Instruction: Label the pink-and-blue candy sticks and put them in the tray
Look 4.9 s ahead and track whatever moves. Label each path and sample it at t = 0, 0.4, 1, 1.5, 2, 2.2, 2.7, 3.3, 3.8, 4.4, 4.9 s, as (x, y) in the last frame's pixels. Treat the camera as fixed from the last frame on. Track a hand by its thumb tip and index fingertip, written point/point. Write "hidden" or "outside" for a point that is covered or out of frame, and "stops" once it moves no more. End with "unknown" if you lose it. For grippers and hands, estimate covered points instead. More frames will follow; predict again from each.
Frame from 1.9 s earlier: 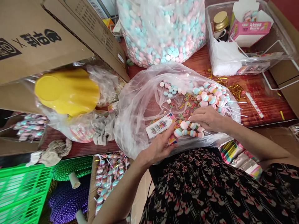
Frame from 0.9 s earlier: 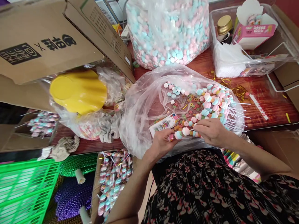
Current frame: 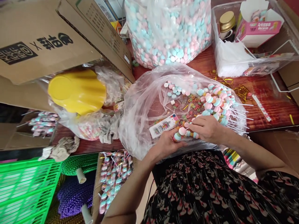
pink-and-blue candy stick: (182, 132) (181, 137) (178, 138) (174, 137) (178, 138) (177, 142) (173, 150) (162, 126) (166, 126) (167, 123) (173, 118)
clear printed candy wrapper: (175, 138) (179, 138) (177, 140) (174, 138) (178, 139) (177, 143) (172, 151) (162, 127) (165, 127) (167, 124) (173, 119)
gold twist tie: hidden hidden hidden hidden hidden hidden hidden hidden hidden (168, 113) (177, 108)
left hand: (188, 145)/(184, 138) (187, 143)/(184, 139) (178, 134)/(179, 134) (171, 131)/(173, 133) (177, 133)/(181, 130) (180, 136)/(182, 141) (182, 144)/(182, 150) (165, 122)/(166, 125) (168, 120)/(170, 122) (175, 115)/(176, 117) (177, 110)/(179, 112)
right hand: (193, 129)/(191, 131) (186, 139)/(185, 141) (190, 129)/(184, 132) (184, 132)/(182, 123) (180, 131)/(178, 133) (179, 131)/(179, 133) (183, 139)/(185, 140) (181, 103)/(181, 103) (185, 103)/(182, 106) (175, 114)/(167, 117) (181, 110)/(171, 99)

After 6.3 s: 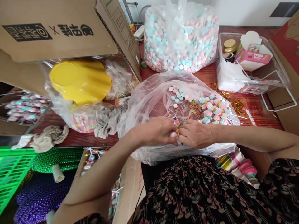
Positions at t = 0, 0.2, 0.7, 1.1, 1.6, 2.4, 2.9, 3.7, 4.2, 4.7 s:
pink-and-blue candy stick: (175, 134) (178, 125) (166, 134) (107, 165) hidden hidden hidden hidden hidden hidden
clear printed candy wrapper: (175, 134) (178, 125) (167, 136) (106, 165) hidden hidden hidden hidden hidden hidden
pink-and-blue candy stick: hidden hidden hidden hidden hidden hidden hidden (217, 122) (216, 118) (205, 121)
left hand: (178, 140)/(175, 138) (182, 135)/(180, 134) (166, 130)/(171, 127) (124, 159)/(120, 156) (162, 132)/(159, 128) (158, 129)/(160, 130) (165, 131)/(167, 128) (165, 128)/(165, 126) (163, 129)/(163, 127) (163, 128)/(163, 128)
right hand: (181, 137)/(182, 136) (180, 119)/(180, 119) (164, 129)/(164, 128) (170, 124)/(169, 120) (171, 126)/(168, 119) (180, 120)/(176, 120) (210, 129)/(207, 129) (230, 129)/(230, 127) (231, 122)/(232, 122) unknown

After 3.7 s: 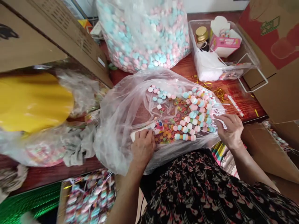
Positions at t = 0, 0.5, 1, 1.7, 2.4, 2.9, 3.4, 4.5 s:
pink-and-blue candy stick: (203, 115) (202, 111) (191, 116) (173, 126) (174, 127) (170, 128) (174, 130) (175, 127)
clear printed candy wrapper: (149, 130) (150, 131) (150, 131) (149, 132) (151, 131) (150, 133) (159, 140) (163, 141)
left hand: (152, 135)/(152, 132) (150, 135)/(150, 134) (150, 134)/(151, 135) (150, 134)/(151, 134) (151, 135)/(152, 134) (152, 138)/(153, 137) (170, 143)/(168, 134) (176, 146)/(174, 132)
right hand: (216, 119)/(216, 117) (217, 112)/(217, 111) unknown

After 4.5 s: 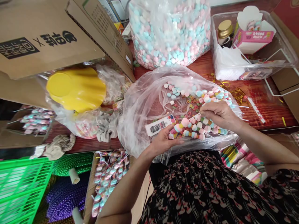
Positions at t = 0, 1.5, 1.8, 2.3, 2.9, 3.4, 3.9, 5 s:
pink-and-blue candy stick: (185, 123) (182, 130) (181, 133) (181, 135) (172, 139) (169, 131) (169, 134) (174, 138)
clear printed candy wrapper: (172, 134) (169, 131) (173, 136) (179, 136) (171, 140) (169, 133) (170, 136) (173, 139)
left hand: (184, 140)/(183, 127) (177, 134)/(170, 133) (181, 143)/(175, 140) (183, 142)/(182, 138) (174, 133)/(176, 137) (163, 125)/(166, 129) (167, 131)/(171, 133) (180, 134)/(177, 142)
right hand: (202, 113)/(200, 117) (198, 130)/(193, 131) (195, 132)/(191, 131) (185, 139)/(184, 141) (183, 132)/(181, 133) (170, 131)/(172, 129) (169, 128)/(166, 132) (181, 132)/(184, 134)

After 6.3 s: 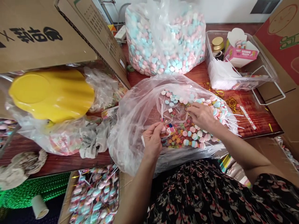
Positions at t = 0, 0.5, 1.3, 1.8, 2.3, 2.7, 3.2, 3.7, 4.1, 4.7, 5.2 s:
pink-and-blue candy stick: (163, 133) (162, 139) (168, 136) (169, 136) (173, 139) (174, 164) (178, 169) (181, 165) (174, 137) (159, 174) (100, 190)
clear printed candy wrapper: (163, 134) (162, 142) (168, 137) (169, 138) (173, 140) (173, 164) (176, 169) (180, 165) (174, 137) (160, 176) (100, 191)
gold twist tie: hidden hidden (166, 129) (170, 130) (174, 134) hidden hidden hidden hidden hidden hidden
left hand: (163, 124)/(164, 125) (163, 130)/(164, 131) (170, 129)/(172, 128) (170, 133)/(173, 135) (174, 133)/(173, 140) (183, 159)/(182, 162) (185, 179)/(187, 175) (180, 174)/(179, 171) (186, 153)/(183, 148) (155, 166)/(160, 147) (118, 178)/(113, 176)
right hand: (189, 111)/(185, 112) (184, 107)/(182, 108) (165, 131)/(169, 131) (172, 129)/(171, 132) (175, 134)/(175, 135) (186, 154)/(184, 157) (189, 170)/(184, 169) (184, 170)/(183, 166) (173, 127)/(173, 131) (152, 165)/(157, 161) (198, 110)/(197, 112)

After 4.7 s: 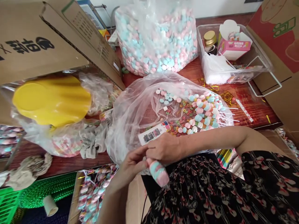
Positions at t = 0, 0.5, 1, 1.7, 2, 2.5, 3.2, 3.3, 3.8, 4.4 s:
pink-and-blue candy stick: (157, 170) (101, 186) hidden hidden hidden hidden hidden hidden hidden hidden
clear printed candy wrapper: (158, 172) (101, 188) hidden hidden hidden hidden hidden hidden hidden hidden
pink-white-and-blue candy stick: hidden hidden (210, 105) (209, 108) (200, 116) (178, 127) (169, 132) (169, 131) (171, 134) (173, 136)
clear printed candy wrapper: (154, 133) (154, 133) (155, 128) (158, 129) (158, 129) (157, 131) (157, 132) (158, 132) (163, 137) (165, 137)
left hand: (149, 162)/(155, 145) (118, 175)/(113, 173) (158, 133)/(159, 130) (159, 132)/(160, 129) (158, 131)/(157, 132) (155, 133)/(156, 134) (155, 134)/(157, 135) (156, 135)/(157, 136) (169, 141)/(165, 139) (172, 139)/(169, 139)
right hand: (147, 161)/(152, 157) (189, 107)/(188, 109) (228, 108)/(225, 108) (224, 115)/(222, 114) (217, 120)/(214, 119) (194, 127)/(192, 126) (186, 130)/(183, 131) (185, 128)/(182, 130) (182, 130)/(181, 132) (186, 137)/(186, 137)

